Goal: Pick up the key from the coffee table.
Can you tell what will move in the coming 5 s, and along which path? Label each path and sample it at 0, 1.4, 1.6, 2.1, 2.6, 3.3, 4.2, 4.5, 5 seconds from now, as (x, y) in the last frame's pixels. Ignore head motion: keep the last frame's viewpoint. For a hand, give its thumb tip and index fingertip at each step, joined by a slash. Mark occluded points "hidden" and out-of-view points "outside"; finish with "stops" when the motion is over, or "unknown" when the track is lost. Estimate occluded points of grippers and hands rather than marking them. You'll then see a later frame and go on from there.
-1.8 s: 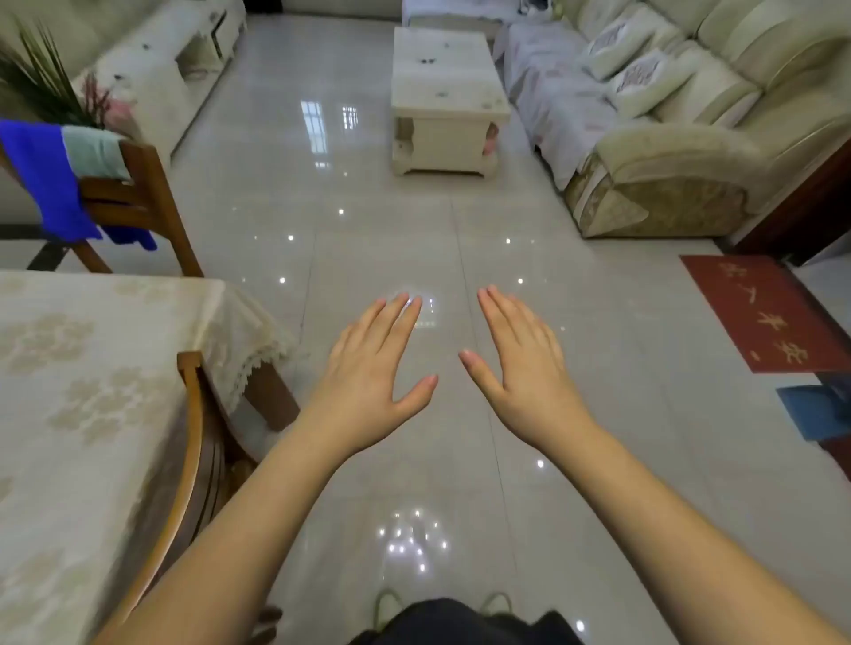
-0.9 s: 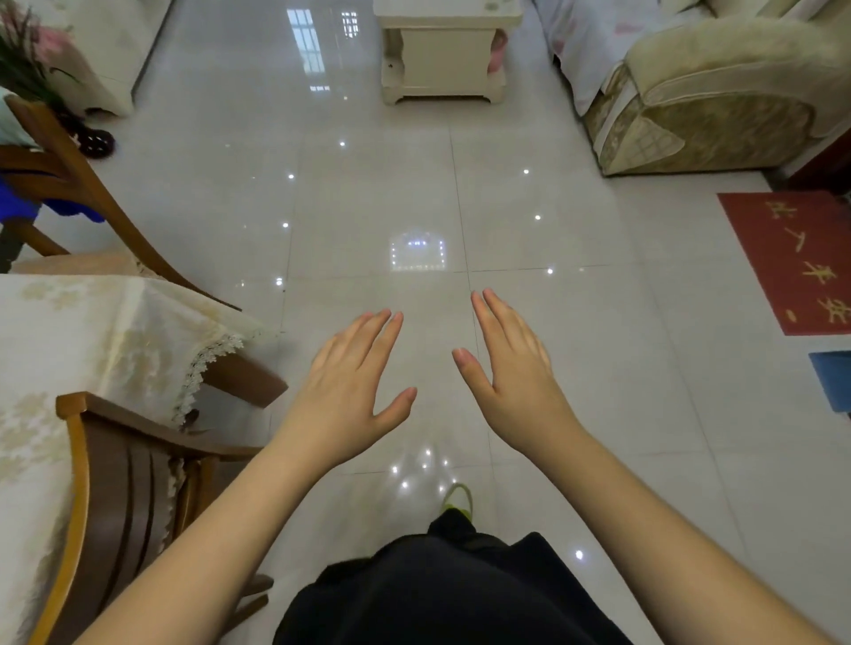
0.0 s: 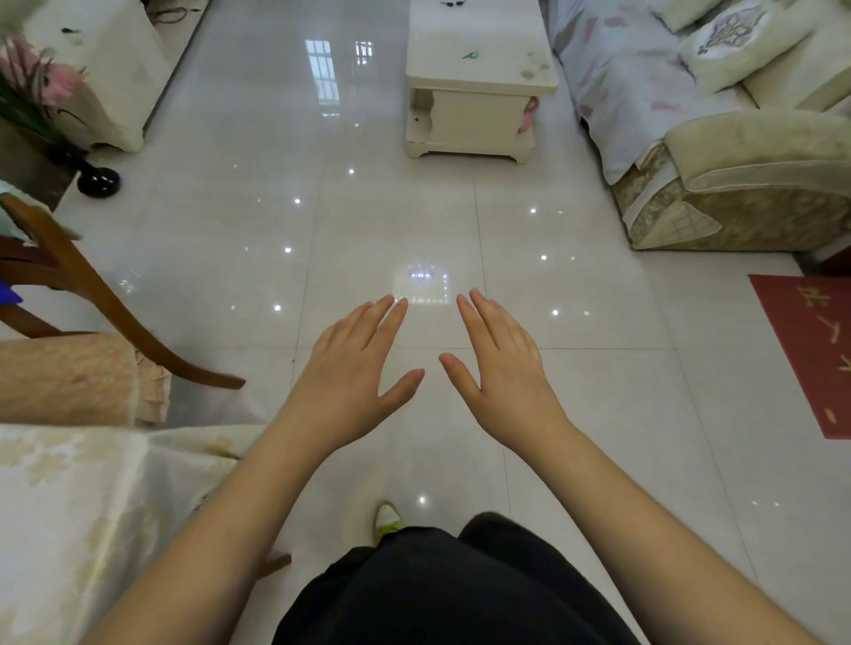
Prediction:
left hand: (420, 365)/(399, 295) (388, 29)/outside outside outside outside outside outside outside outside
right hand: (445, 351)/(462, 295) (404, 39)/(415, 13) (387, 1)/outside outside outside outside outside outside outside

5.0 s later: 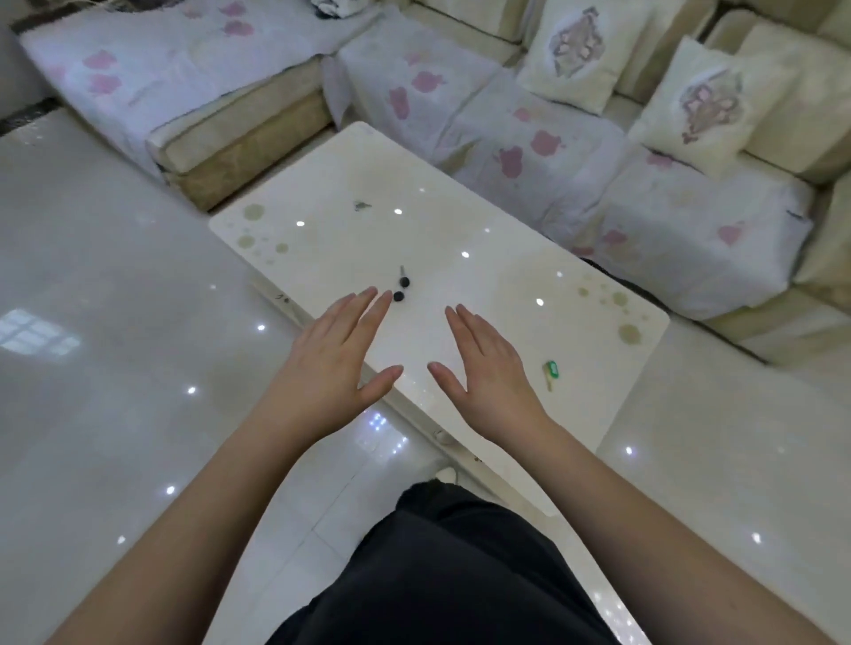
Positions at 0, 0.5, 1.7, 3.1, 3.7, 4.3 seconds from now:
key with green tag: (551, 372) hidden (550, 366) (520, 316) (496, 307) (455, 300)
left hand: (400, 363)/(385, 291) (494, 291)/(499, 241) (482, 320)/(494, 293) (453, 317)/(464, 294) (423, 311)/(429, 286) (401, 297)/(407, 274)
right hand: (434, 361)/(452, 307) (526, 313)/(547, 288) (541, 369)/(561, 365) (526, 316)/(515, 320) (485, 296)/(495, 316) (443, 295)/(456, 307)

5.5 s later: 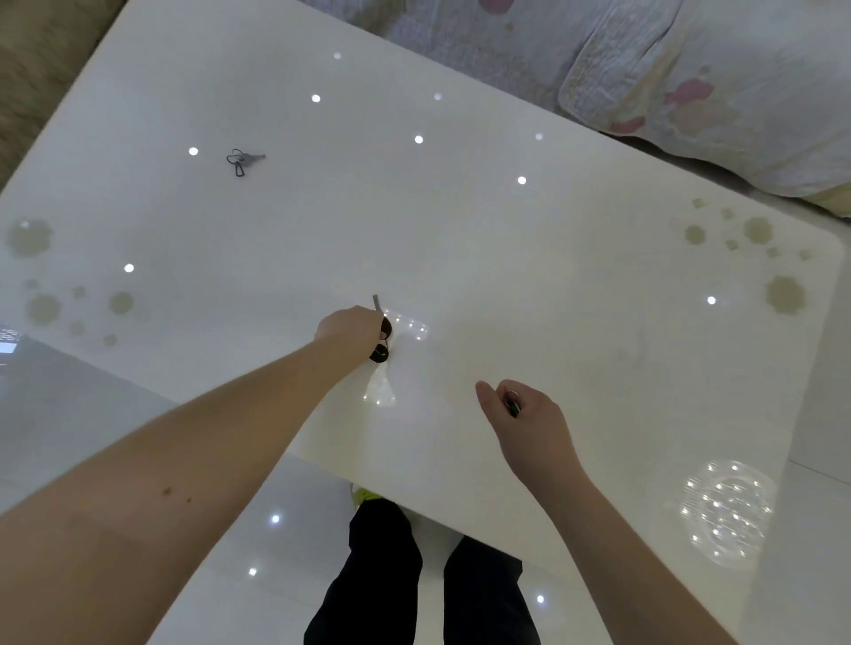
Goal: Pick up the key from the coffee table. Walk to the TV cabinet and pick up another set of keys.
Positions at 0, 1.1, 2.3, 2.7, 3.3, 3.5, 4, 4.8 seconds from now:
key with green tag: (512, 406) outside hidden hidden outside outside (213, 134) hidden
pair of black-headed keys on a ring: (382, 339) hidden hidden hidden outside outside outside outside
right hand: (481, 386)/(518, 419) outside unknown

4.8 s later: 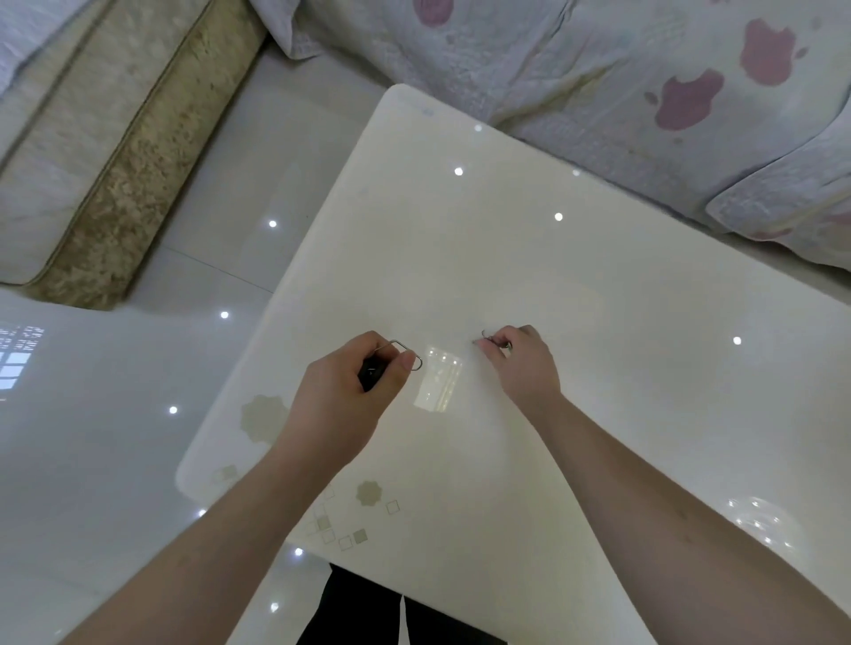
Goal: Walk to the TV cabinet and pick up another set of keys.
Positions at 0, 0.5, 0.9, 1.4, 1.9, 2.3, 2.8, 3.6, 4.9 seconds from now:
pair of black-headed keys on a ring: (378, 368) (350, 495) hidden hidden hidden hidden hidden hidden hidden
small silver key with wire ring: (492, 339) (650, 403) hidden hidden hidden hidden hidden hidden hidden
left hand: (403, 353)/(398, 376) (421, 462)/(418, 493) unknown
right hand: (484, 341)/(491, 348) (698, 336)/(618, 386) unknown

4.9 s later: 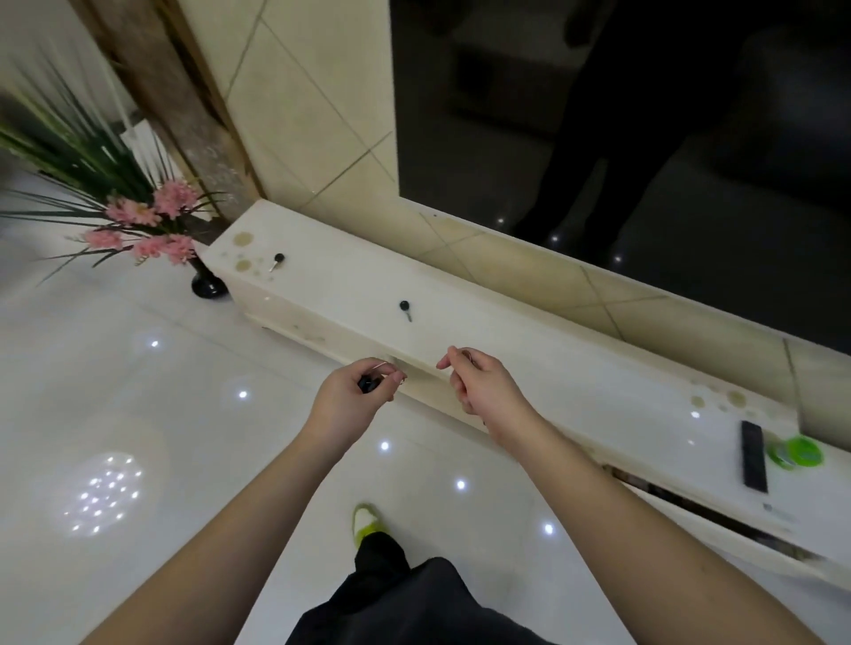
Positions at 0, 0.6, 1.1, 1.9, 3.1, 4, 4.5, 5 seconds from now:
key with green tag: hidden (390, 272) hidden hidden (324, 261) (318, 252) (301, 255) (299, 242)
pair of black-headed keys on a ring: (372, 380) (295, 258) (298, 216) (316, 279) (262, 260) (264, 246) hidden hidden
single black-headed key: (406, 309) (406, 309) (406, 309) (406, 307) (326, 252) (323, 241) (299, 247) (301, 235)
left hand: (399, 374)/(401, 381) (317, 254)/(320, 256) (317, 212)/(322, 211) (331, 282)/(332, 270) (278, 259)/(277, 250) (274, 239)/(274, 249) (273, 261)/(270, 257) (279, 262)/(270, 256)
right hand: (451, 349)/(439, 370) (366, 264)/(376, 284) (374, 254)/(370, 267) (400, 305)/(410, 305) (336, 233)/(319, 257) (325, 236)/(313, 237) (303, 241)/(292, 244) (310, 227)/(293, 230)

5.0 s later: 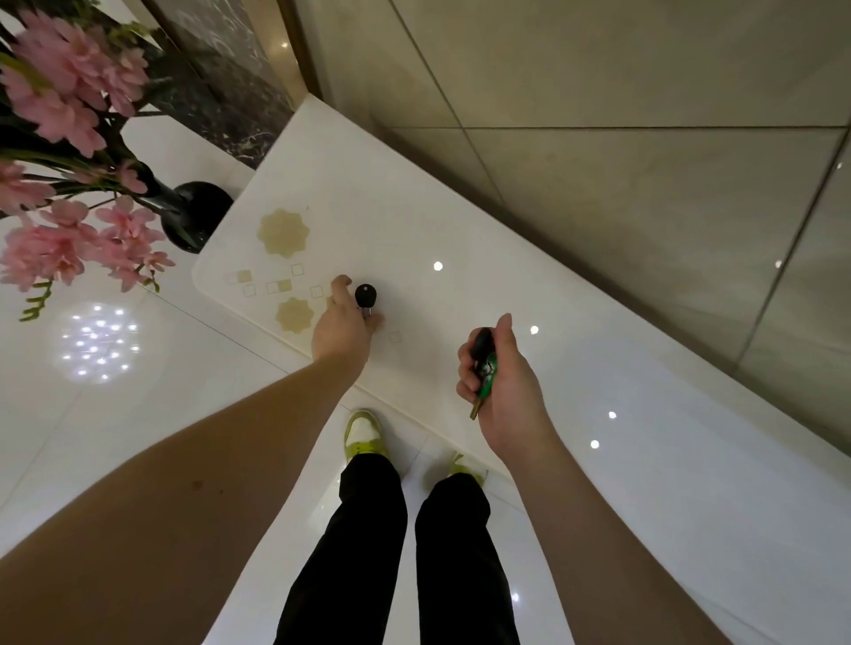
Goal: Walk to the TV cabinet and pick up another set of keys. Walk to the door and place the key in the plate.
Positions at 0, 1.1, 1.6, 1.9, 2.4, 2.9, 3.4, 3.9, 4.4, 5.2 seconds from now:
key with green tag: (484, 386) (548, 563) hidden hidden hidden hidden hidden hidden hidden hidden
single black-headed key: (483, 346) (512, 463) hidden hidden hidden hidden hidden hidden hidden hidden
single black-headed key: (366, 298) (206, 551) hidden hidden hidden hidden hidden hidden hidden hidden
left hand: (372, 311)/(348, 285) (235, 513)/(265, 490) unknown
right hand: (502, 314)/(472, 348) (502, 426)/(477, 471) unknown

